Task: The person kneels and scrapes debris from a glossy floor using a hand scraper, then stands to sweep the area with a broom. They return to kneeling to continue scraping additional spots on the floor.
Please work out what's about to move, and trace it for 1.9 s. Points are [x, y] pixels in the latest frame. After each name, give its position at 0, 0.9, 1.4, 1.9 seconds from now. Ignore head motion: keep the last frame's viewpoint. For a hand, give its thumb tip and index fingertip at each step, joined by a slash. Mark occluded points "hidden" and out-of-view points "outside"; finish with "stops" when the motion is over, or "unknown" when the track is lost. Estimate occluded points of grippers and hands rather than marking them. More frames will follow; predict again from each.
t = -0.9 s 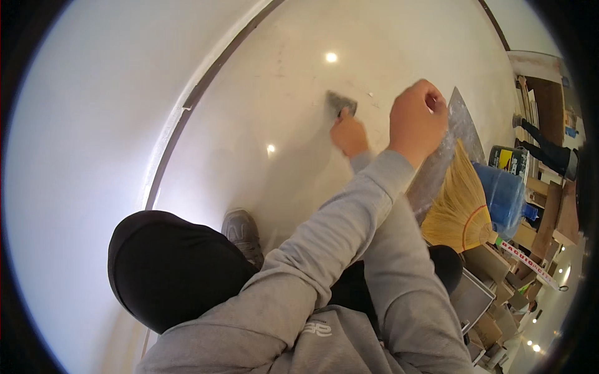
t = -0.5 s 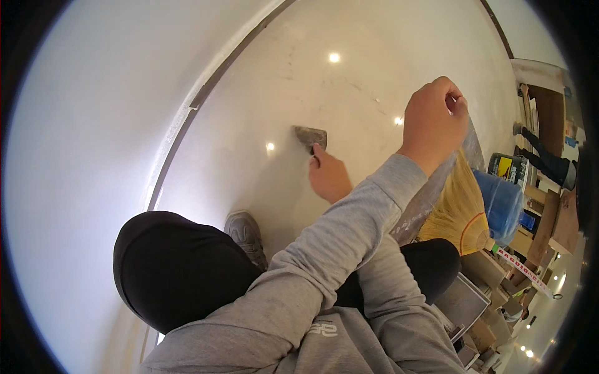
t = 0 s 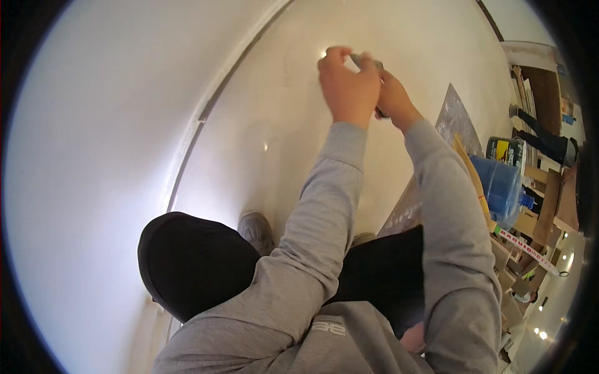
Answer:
metal hand scraper: [371, 67] [240, 114] [309, 86] [263, 104]
left hand: [370, 58]/[352, 58] [237, 113]/[227, 132] [300, 84]/[280, 84] [265, 105]/[249, 116]
right hand: [371, 78]/[366, 78] [407, 88]/[404, 81] [415, 102]/[412, 95] [396, 93]/[392, 86]

